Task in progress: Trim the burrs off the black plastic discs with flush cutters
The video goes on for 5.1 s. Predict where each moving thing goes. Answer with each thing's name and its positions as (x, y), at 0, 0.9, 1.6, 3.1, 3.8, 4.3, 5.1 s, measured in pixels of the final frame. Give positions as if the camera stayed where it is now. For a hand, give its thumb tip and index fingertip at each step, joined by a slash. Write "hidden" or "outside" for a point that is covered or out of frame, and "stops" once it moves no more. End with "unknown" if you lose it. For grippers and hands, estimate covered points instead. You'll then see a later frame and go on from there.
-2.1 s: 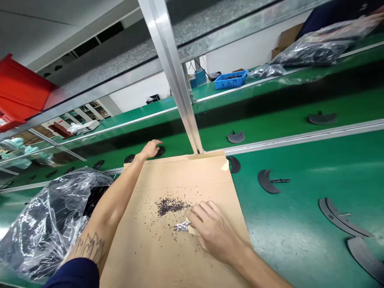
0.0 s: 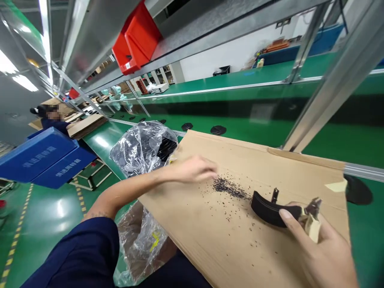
flush cutters with pale yellow handles: (312, 220) (284, 229) (276, 232) (262, 254) (262, 257) (271, 252) (273, 252)
black crescent piece with stem: (273, 211) (259, 221) (254, 222) (244, 213) (238, 215) (242, 211) (241, 210)
black oval plastic disc: hidden (223, 182) (237, 210) (235, 218) (231, 223) (234, 221) (235, 221)
left hand: (212, 174)/(210, 176) (219, 177)/(214, 174) (237, 207)/(235, 195) (242, 224)/(253, 214) (240, 229)/(249, 223) (231, 217)/(251, 224) (234, 219)/(254, 227)
right hand: (282, 205)/(284, 208) (263, 216)/(263, 220) (252, 220)/(255, 222) (259, 236)/(249, 232) (254, 240)/(246, 238) (252, 235)/(249, 234) (249, 235)/(251, 233)

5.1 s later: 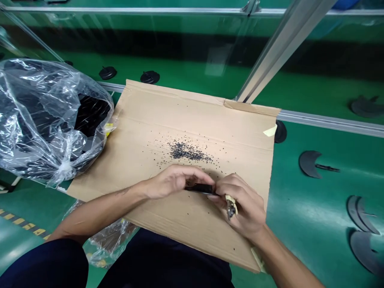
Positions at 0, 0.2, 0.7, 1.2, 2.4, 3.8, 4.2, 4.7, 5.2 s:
flush cutters with pale yellow handles: (231, 205) (236, 199) (218, 186) (223, 179) (218, 187) (217, 188) (218, 187) (222, 175) (258, 176)
black crescent piece with stem: (202, 190) (200, 187) (198, 186) (196, 189) (195, 193) (201, 196) (201, 190) (197, 184) (192, 167)
black oval plastic disc: (197, 186) (195, 183) (193, 183) (187, 181) (190, 183) (193, 188) (194, 184) (193, 179) (186, 157)
left hand: (195, 191)/(215, 185) (205, 193)/(210, 182) (202, 190)/(209, 180) (202, 188)/(207, 179) (201, 183)/(207, 178) (199, 184)/(212, 181) (199, 185)/(209, 180) (199, 184)/(211, 166) (196, 169)/(194, 155)
right hand: (210, 194)/(212, 194) (216, 188)/(217, 184) (218, 178)/(213, 177) (223, 172)/(219, 171) (217, 182)/(210, 172) (220, 177)/(213, 173) (224, 176)/(216, 175) (226, 171)/(221, 164) (236, 173)/(231, 157)

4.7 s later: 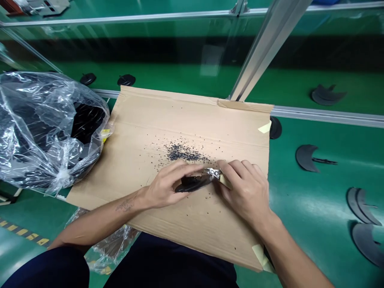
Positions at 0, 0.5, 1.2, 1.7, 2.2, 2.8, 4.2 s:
flush cutters with pale yellow handles: (218, 175) (250, 174) (221, 197) (227, 180) (219, 185) (206, 192) (246, 171)
black crescent piece with stem: (195, 186) (190, 168) (198, 187) (189, 111) (174, 88) stops
black oval plastic disc: (191, 181) (183, 159) (195, 181) (186, 108) (173, 83) stops
black crescent piece with stem: (327, 97) (327, 97) (327, 97) (327, 97) (327, 97) (326, 104) (219, 158)
left hand: (195, 185)/(206, 166) (191, 170)/(189, 156) (199, 200)/(210, 178) (194, 96)/(195, 100) (201, 64)/(197, 68) (332, 104)/(332, 96) (132, 121)/(141, 123)
right hand: (222, 170)/(217, 163) (230, 172)/(224, 156) (221, 184)/(213, 186) (230, 177)/(221, 168) (226, 181)/(219, 178) (210, 193)/(213, 185) (226, 164)/(239, 176)

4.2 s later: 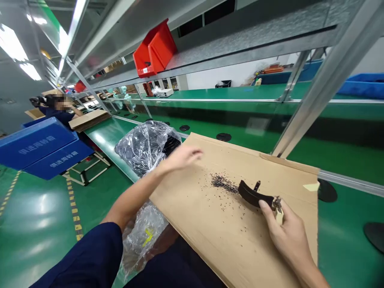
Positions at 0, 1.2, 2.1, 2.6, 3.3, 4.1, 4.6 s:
flush cutters with pale yellow handles: (278, 210) (275, 214) (262, 214) (260, 216) (257, 223) (257, 232) (258, 227)
black crescent piece with stem: (254, 196) (251, 200) (240, 224) (240, 221) (239, 213) (239, 220) (239, 219)
black oval plastic disc: hidden (193, 161) (240, 203) (237, 202) (229, 200) (230, 208) (231, 206)
left hand: (200, 155)/(202, 157) (193, 160)/(194, 156) (237, 202)/(250, 193) (237, 204)/(246, 192) (240, 206)/(245, 202) (239, 210)/(244, 208) (239, 210)/(246, 207)
right hand: (260, 198)/(273, 216) (259, 202)/(270, 218) (246, 208)/(240, 209) (243, 207)/(248, 218) (243, 214)/(242, 214) (248, 220)/(240, 215) (245, 219)/(242, 217)

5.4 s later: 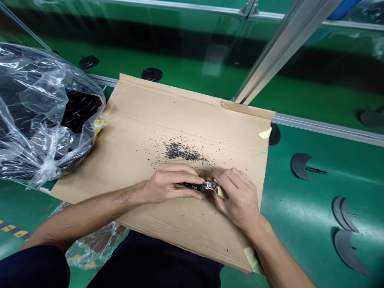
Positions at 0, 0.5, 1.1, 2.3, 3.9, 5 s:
flush cutters with pale yellow handles: (214, 188) (213, 188) (218, 179) (216, 190) (227, 191) (212, 182)
black crescent piece with stem: (196, 188) (195, 189) (193, 177) (196, 195) (204, 177) (189, 86)
black oval plastic disc: (190, 185) (189, 186) (187, 174) (191, 186) (203, 171) (189, 81)
left hand: (204, 196)/(206, 183) (204, 198)/(208, 184) (201, 182)/(210, 170) (202, 188)/(214, 183) (204, 173)/(218, 173) (237, 105)/(233, 107)
right hand: (215, 179)/(209, 179) (215, 180)/(210, 183) (221, 174)/(217, 174) (218, 180)/(213, 182) (228, 181)/(221, 178) (215, 184)/(217, 179)

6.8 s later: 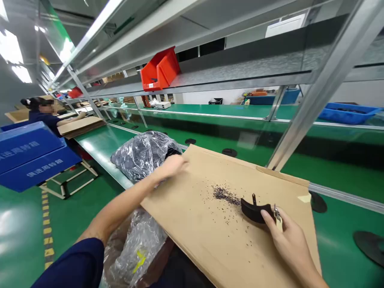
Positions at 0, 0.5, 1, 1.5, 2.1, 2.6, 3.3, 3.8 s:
flush cutters with pale yellow handles: (278, 218) (282, 223) (283, 224) (272, 228) (268, 228) (272, 227) (267, 233) (267, 236)
black crescent piece with stem: (256, 212) (262, 214) (261, 216) (250, 225) (247, 223) (251, 221) (248, 221) (255, 221)
black oval plastic disc: hidden hidden (198, 168) (248, 209) (242, 205) (236, 201) (242, 214) (249, 219)
left hand: (190, 168)/(190, 168) (168, 169)/(173, 165) (201, 167)/(197, 166) (247, 205)/(253, 202) (239, 205)/(244, 196) (238, 206)/(238, 195) (242, 213)/(244, 208) (245, 219)/(251, 211)
right hand: (261, 207)/(264, 215) (269, 211)/(274, 223) (269, 211)/(272, 223) (257, 217)/(258, 224) (253, 217)/(259, 229) (256, 217)/(261, 226) (252, 222)/(254, 226) (253, 225)/(252, 227)

